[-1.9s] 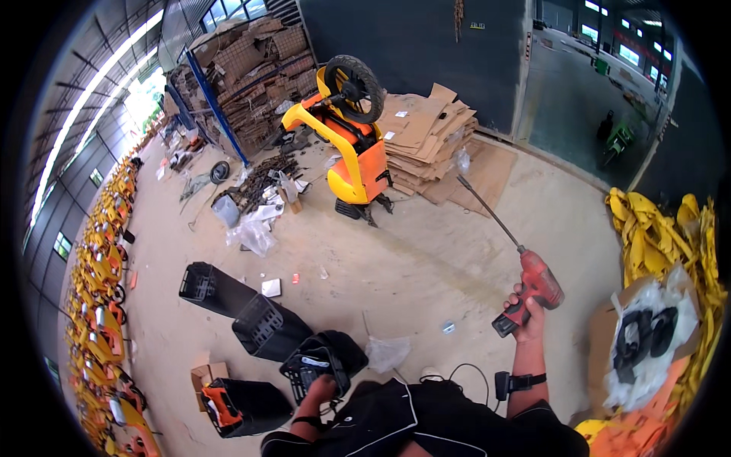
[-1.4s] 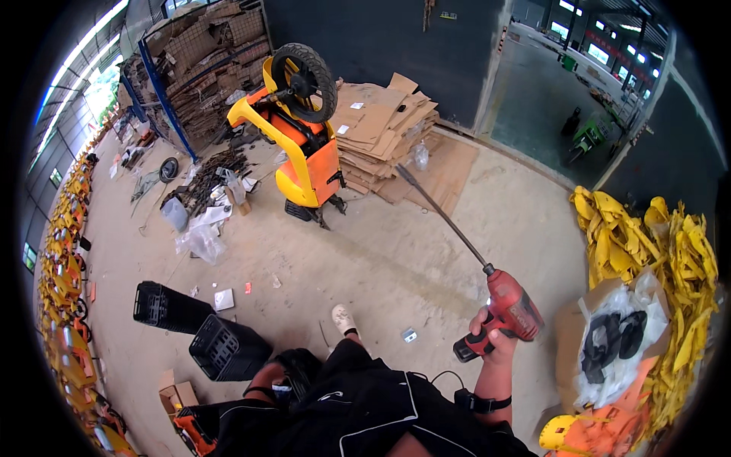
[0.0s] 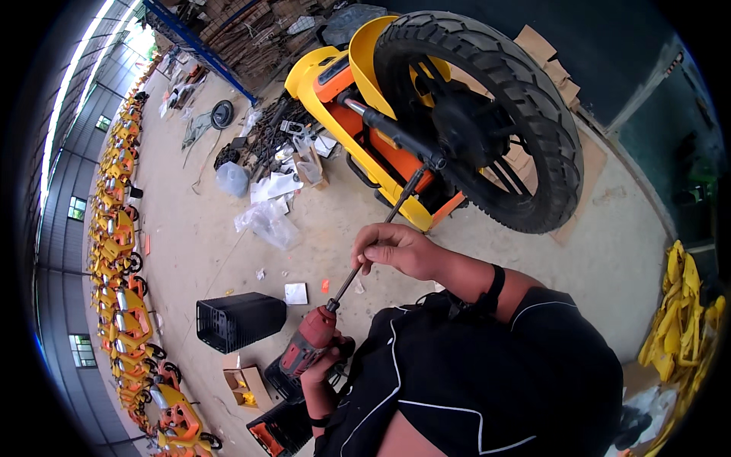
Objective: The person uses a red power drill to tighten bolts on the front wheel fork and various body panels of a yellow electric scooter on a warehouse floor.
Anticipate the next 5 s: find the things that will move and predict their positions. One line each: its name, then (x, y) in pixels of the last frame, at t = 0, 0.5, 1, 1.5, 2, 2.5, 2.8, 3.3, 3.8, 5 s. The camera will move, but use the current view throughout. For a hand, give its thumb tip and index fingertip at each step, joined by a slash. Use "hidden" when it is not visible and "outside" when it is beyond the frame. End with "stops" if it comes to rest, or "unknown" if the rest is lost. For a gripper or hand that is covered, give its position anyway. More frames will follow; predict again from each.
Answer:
red power drill with long extension bit: (313, 336) (290, 292) (288, 292) (295, 300) (295, 298) (287, 297) (286, 297) (287, 294) (286, 295) (300, 287)
left hand: (339, 351)/(331, 330) (311, 318)/(317, 295) (311, 308)/(311, 301) (317, 318)/(320, 303) (321, 311)/(322, 292) (310, 315)/(311, 304) (309, 313)/(309, 301) (314, 312)/(315, 303) (310, 313)/(311, 302) (320, 303)/(321, 287)
right hand: (368, 253)/(357, 255) (363, 234)/(350, 226) (386, 236)/(378, 208) (351, 221)/(366, 228) (348, 213)/(366, 222) (351, 212)/(368, 221) (361, 230)/(369, 226) (416, 173)/(400, 185) (419, 164)/(406, 178) (388, 195)/(376, 203)

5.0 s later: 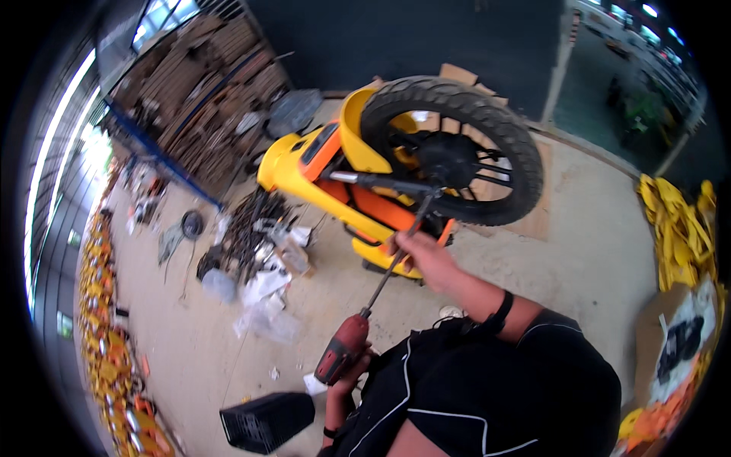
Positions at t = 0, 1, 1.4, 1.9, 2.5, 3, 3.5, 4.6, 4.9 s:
red power drill with long extension bit: (346, 345) (511, 310) (621, 282) (650, 223) (569, 118) (543, 108) (525, 100) (480, 82) (483, 81)
left hand: (367, 358)/(362, 344) (524, 334)/(514, 306) (610, 316)/(621, 256) (580, 242)/(587, 219) (490, 254)/(478, 245) (514, 266)/(498, 265) (507, 275)/(490, 277) (452, 139)/(441, 139) (455, 136)/(442, 137)
right hand: (400, 234)/(390, 246) (522, 356)/(535, 267) (601, 318)/(627, 260) (641, 252)/(643, 210) (577, 127)/(557, 118) (557, 116)/(529, 115) (542, 105)/(514, 109) (497, 87)/(475, 99) (499, 89)/(479, 96)

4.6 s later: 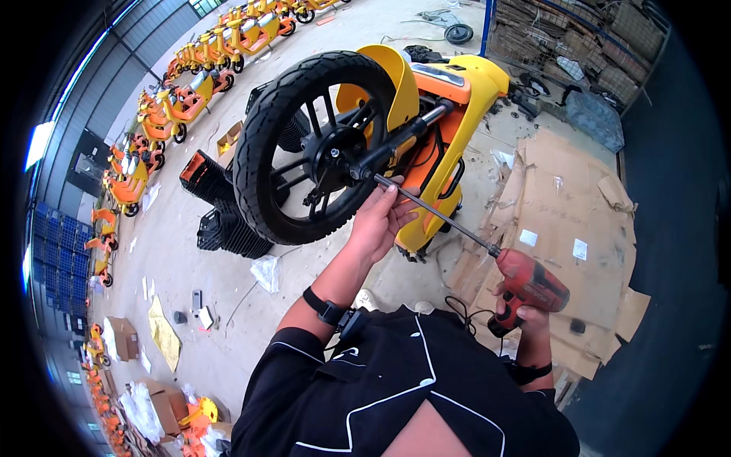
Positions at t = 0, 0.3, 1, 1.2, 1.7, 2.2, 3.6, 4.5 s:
red power drill with long extension bit: (527, 278) (527, 282) (533, 283) (528, 290) (532, 274) (494, 275) (556, 249) outside
left hand: (387, 186)/(403, 181) (383, 185)/(397, 178) (382, 189)/(395, 181) (380, 195)/(393, 187) (377, 209)/(389, 202) (364, 219)/(374, 212) (357, 154)/(381, 156) (362, 156)/(378, 160)
right hand: (519, 312)/(505, 269) (516, 315)/(506, 275) (521, 315)/(513, 276) (514, 320)/(509, 283) (526, 306)/(513, 272) (487, 304)/(484, 288) (540, 334)/(561, 244) unknown

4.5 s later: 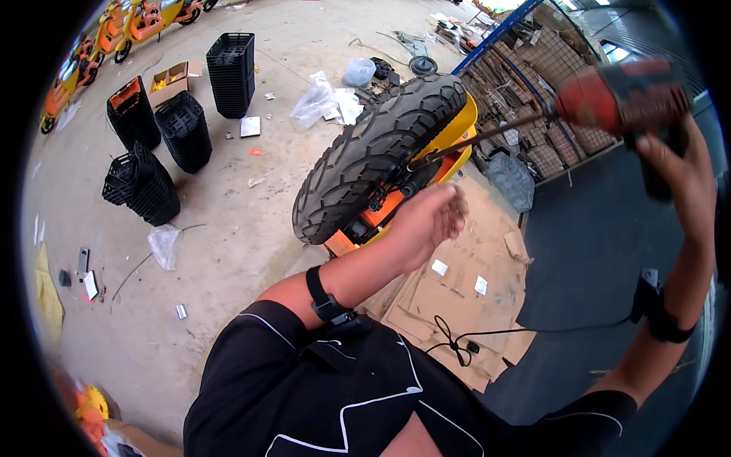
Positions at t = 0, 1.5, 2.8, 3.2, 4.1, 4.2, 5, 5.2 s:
red power drill with long extension bit: (614, 101) (520, 20) (532, 47) (537, 29) (557, 42) (549, 37) (545, 48) (541, 46)
left hand: (445, 185)/(456, 193) outside outside unknown
right hand: (633, 135)/(642, 97) (568, 8)/(587, 1) (565, 54)/(600, 27) (560, 48)/(583, 11) (589, 66)/(594, 40) (580, 46)/(591, 28) (597, 37)/(599, 26) (598, 35)/(600, 24)

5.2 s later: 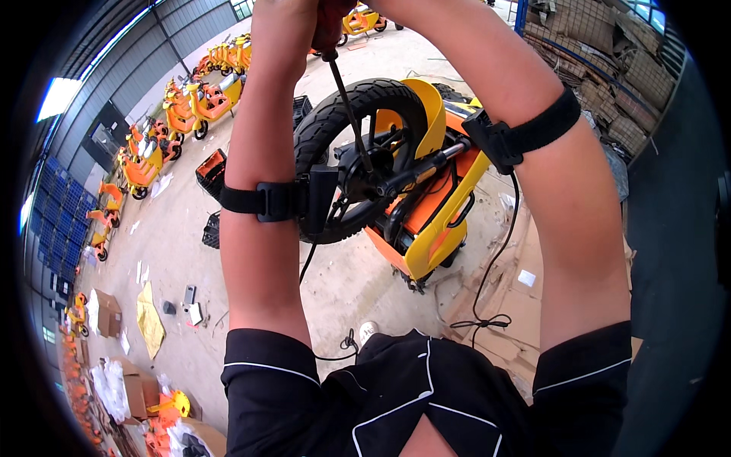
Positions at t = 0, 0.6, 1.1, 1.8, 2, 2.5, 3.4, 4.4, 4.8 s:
red power drill with long extension bit: (328, 23) (330, 27) (332, 27) (336, 23) (338, 23) (340, 23) (341, 22) (347, 32) (352, 41)

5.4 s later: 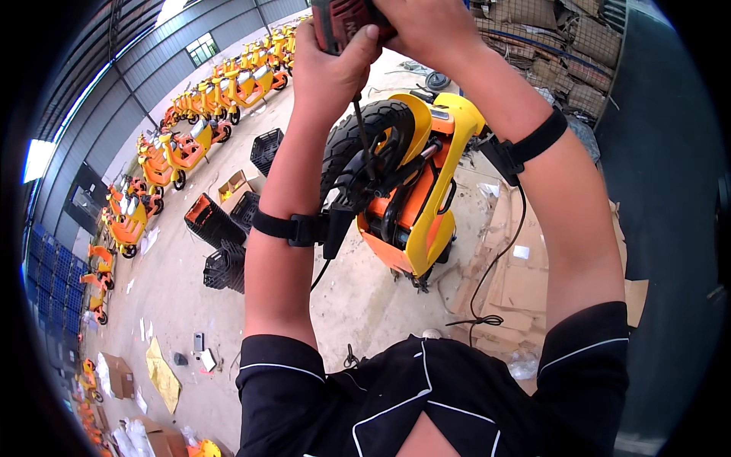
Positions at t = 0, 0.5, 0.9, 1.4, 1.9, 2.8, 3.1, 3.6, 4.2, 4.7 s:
red power drill with long extension bit: (346, 25) (364, 32) (364, 32) (331, 28) (252, 66) (206, 77) (133, 246) (179, 349) (281, 327) (258, 306)
left hand: (373, 27)/(352, 20) (398, 47)/(362, 35) (398, 48)/(355, 30) (346, 15)/(339, 15) (241, 43)/(243, 43) (178, 62)/(185, 63) (111, 252)/(118, 235) (180, 343)/(174, 346) (281, 340)/(272, 326) (251, 312)/(249, 292)
right hand: (382, 28)/(380, 2) (401, 37)/(396, 5) (397, 38)/(389, 1) (357, 16)/outside (254, 32)/(246, 26) (403, 115)/(398, 93) (467, 245)/(465, 237) (444, 290)/(442, 284) (310, 319)/(300, 304) (268, 314)/(259, 305)

